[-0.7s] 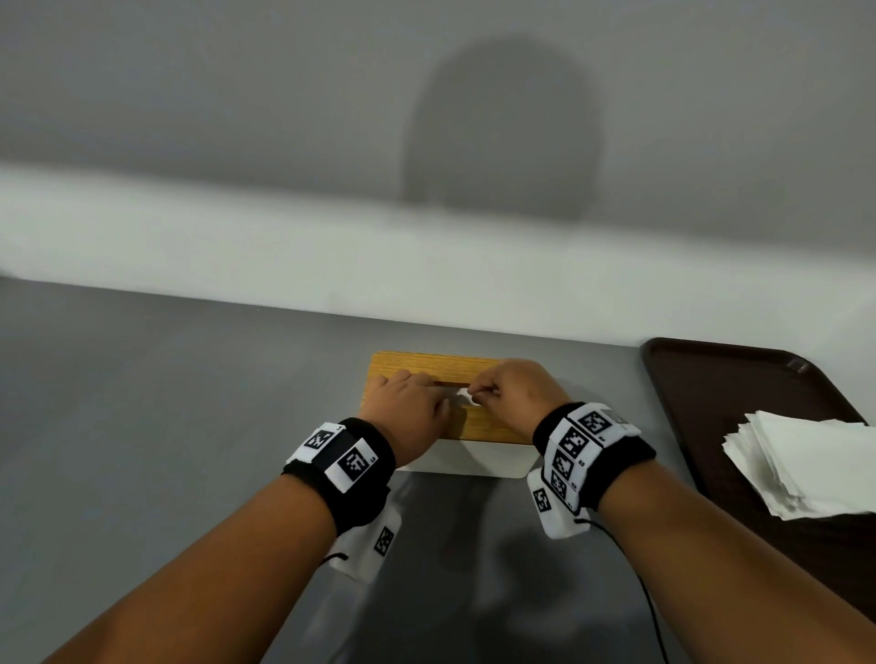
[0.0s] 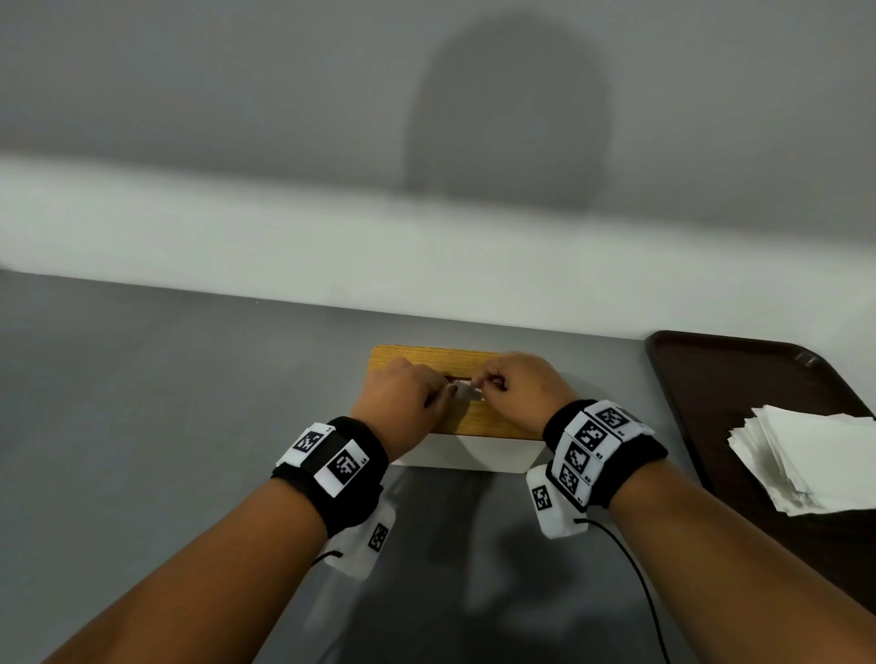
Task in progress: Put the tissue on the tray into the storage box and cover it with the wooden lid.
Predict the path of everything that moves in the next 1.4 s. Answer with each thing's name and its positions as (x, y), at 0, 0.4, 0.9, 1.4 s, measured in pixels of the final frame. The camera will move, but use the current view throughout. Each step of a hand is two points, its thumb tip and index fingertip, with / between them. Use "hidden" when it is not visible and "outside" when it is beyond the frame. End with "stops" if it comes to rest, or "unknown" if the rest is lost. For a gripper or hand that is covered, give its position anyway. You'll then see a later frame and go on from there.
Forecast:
left hand: (451, 385)/(440, 411) (444, 387)/(446, 386) (447, 385)/(436, 383) (433, 375)/(429, 373)
right hand: (483, 381)/(472, 389) (465, 387)/(462, 389) (462, 395)/(469, 386) (481, 391)/(486, 381)

